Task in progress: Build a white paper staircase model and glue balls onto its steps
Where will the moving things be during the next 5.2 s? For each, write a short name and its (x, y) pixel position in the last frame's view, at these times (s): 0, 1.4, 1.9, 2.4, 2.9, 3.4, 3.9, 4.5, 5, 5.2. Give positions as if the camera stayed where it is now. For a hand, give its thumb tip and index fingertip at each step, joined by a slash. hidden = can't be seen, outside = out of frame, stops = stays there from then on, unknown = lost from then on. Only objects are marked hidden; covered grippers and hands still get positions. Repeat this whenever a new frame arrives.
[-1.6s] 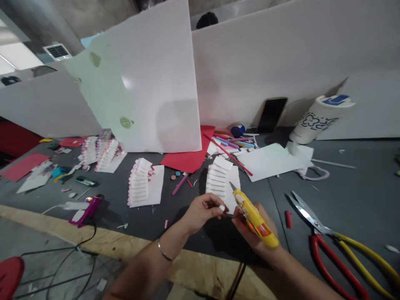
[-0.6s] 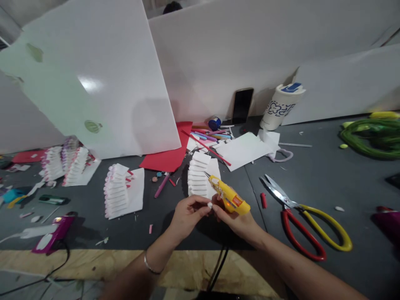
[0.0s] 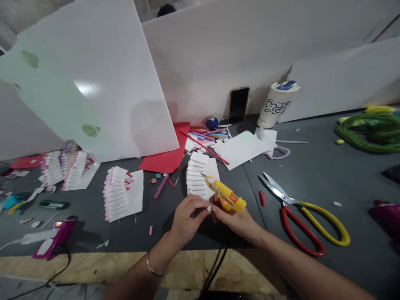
left hand: (209, 211)/(209, 209) (204, 206)/(206, 208) (202, 204)/(204, 208) (202, 205)/(205, 208) (207, 204)/(208, 202) stops

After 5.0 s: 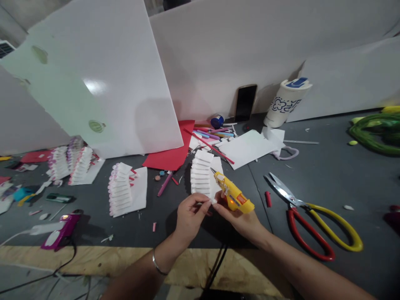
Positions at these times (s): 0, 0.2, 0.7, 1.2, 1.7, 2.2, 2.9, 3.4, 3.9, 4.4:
yellow hot glue gun: (233, 193) (232, 192) (232, 191) (232, 192) (234, 189) (236, 190) (234, 194) (234, 208) (229, 212) (229, 212)
small white ball: (213, 201) (213, 201) (214, 201) (213, 202) (212, 201) (215, 202) (212, 204) (197, 193) (194, 190) (194, 191)
left hand: (211, 203)/(210, 204) (210, 203)/(211, 204) (210, 208)/(214, 202) (210, 207)/(213, 202) (210, 206)/(213, 201) (212, 210)/(217, 206) (213, 208)/(214, 202) (199, 196)/(199, 190) (196, 192)/(197, 186) (196, 193)/(198, 186)
right hand: (215, 205)/(219, 197) (214, 205)/(218, 197) (215, 205)/(220, 197) (215, 205)/(218, 198) (217, 203)/(221, 198) (217, 201)/(223, 200) (217, 204)/(222, 199) (219, 216)/(219, 212) (214, 220)/(219, 219) (214, 219)/(223, 218)

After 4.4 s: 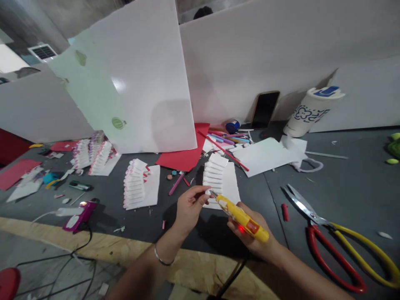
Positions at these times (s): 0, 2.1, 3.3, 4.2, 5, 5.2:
yellow hot glue gun: (242, 218) hidden (238, 223) (245, 220) (260, 198) (263, 198)
small white ball: (208, 193) (207, 192) (206, 192) (203, 187) (213, 149) (212, 155)
left hand: (210, 195)/(211, 188) (208, 192)/(207, 194) (208, 193)/(206, 195) (205, 190)/(200, 188) (212, 153)/(214, 149) (212, 158)/(213, 158)

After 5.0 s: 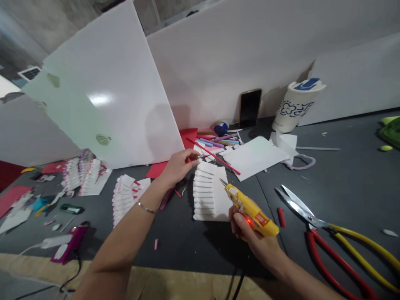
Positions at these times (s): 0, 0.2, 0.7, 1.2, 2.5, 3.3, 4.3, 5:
small white ball: (199, 159) (199, 166) (200, 168) hidden hidden hidden hidden hidden
left hand: (199, 163)/(201, 159) (199, 169)/(200, 168) (202, 170)/(203, 170) (203, 168)/(204, 169) (204, 170)/(203, 165) (203, 168)/(200, 167) (202, 162)/(203, 162) (203, 165)/(204, 166)

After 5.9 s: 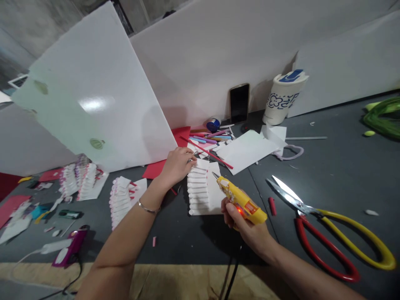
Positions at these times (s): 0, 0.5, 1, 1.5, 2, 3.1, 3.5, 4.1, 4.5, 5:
yellow hot glue gun: (241, 201) (231, 190) (222, 202) (198, 212) (198, 212) (198, 212) (198, 212) (198, 212) (222, 205) (227, 201)
left hand: (195, 163)/(196, 164) (190, 158)/(191, 161) (186, 163)/(191, 158) (187, 169)/(194, 162) (188, 171)/(195, 164) (189, 171)/(195, 163) (189, 171)/(193, 162) (185, 170)/(191, 164) (169, 169)/(173, 178) (179, 224)/(182, 232)
right hand: (225, 204)/(225, 209) (226, 196)/(235, 194) (236, 200)/(241, 196) (202, 166)/(199, 164) (200, 166)/(200, 169) (200, 168)/(200, 170) (200, 168)/(200, 167) (205, 168)/(201, 167) (237, 220)/(237, 202) (234, 208)/(237, 192)

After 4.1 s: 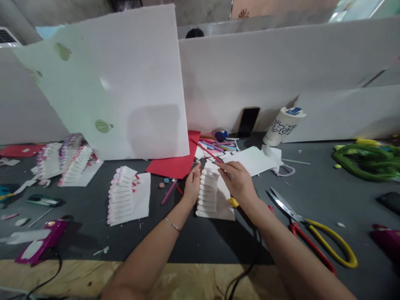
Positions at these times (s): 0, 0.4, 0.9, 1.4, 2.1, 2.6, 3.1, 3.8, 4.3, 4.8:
yellow hot glue gun: (234, 202) (244, 202) (243, 200) (244, 197) (243, 196) (242, 196) (240, 198) (241, 203) stops
creased white paper sheet: (273, 156) (273, 156) (273, 156) (273, 156) (273, 156) (273, 156) (273, 156) (273, 156) (278, 175) (288, 215)
left hand: (198, 169)/(201, 164) (188, 163)/(189, 174) (193, 218)/(192, 229) (172, 189)/(175, 191) (175, 178)/(176, 178) (158, 170)/(159, 163) (174, 163)/(173, 164) (164, 162)/(165, 164) (180, 218)/(181, 229) (204, 230)/(206, 228)
right hand: (222, 169)/(216, 168) (243, 221)/(244, 205) (240, 211)/(242, 197) (243, 210)/(244, 197) (242, 210)/(243, 198) (242, 209)/(242, 197) (240, 211)/(242, 198) (273, 179)/(272, 180) unknown

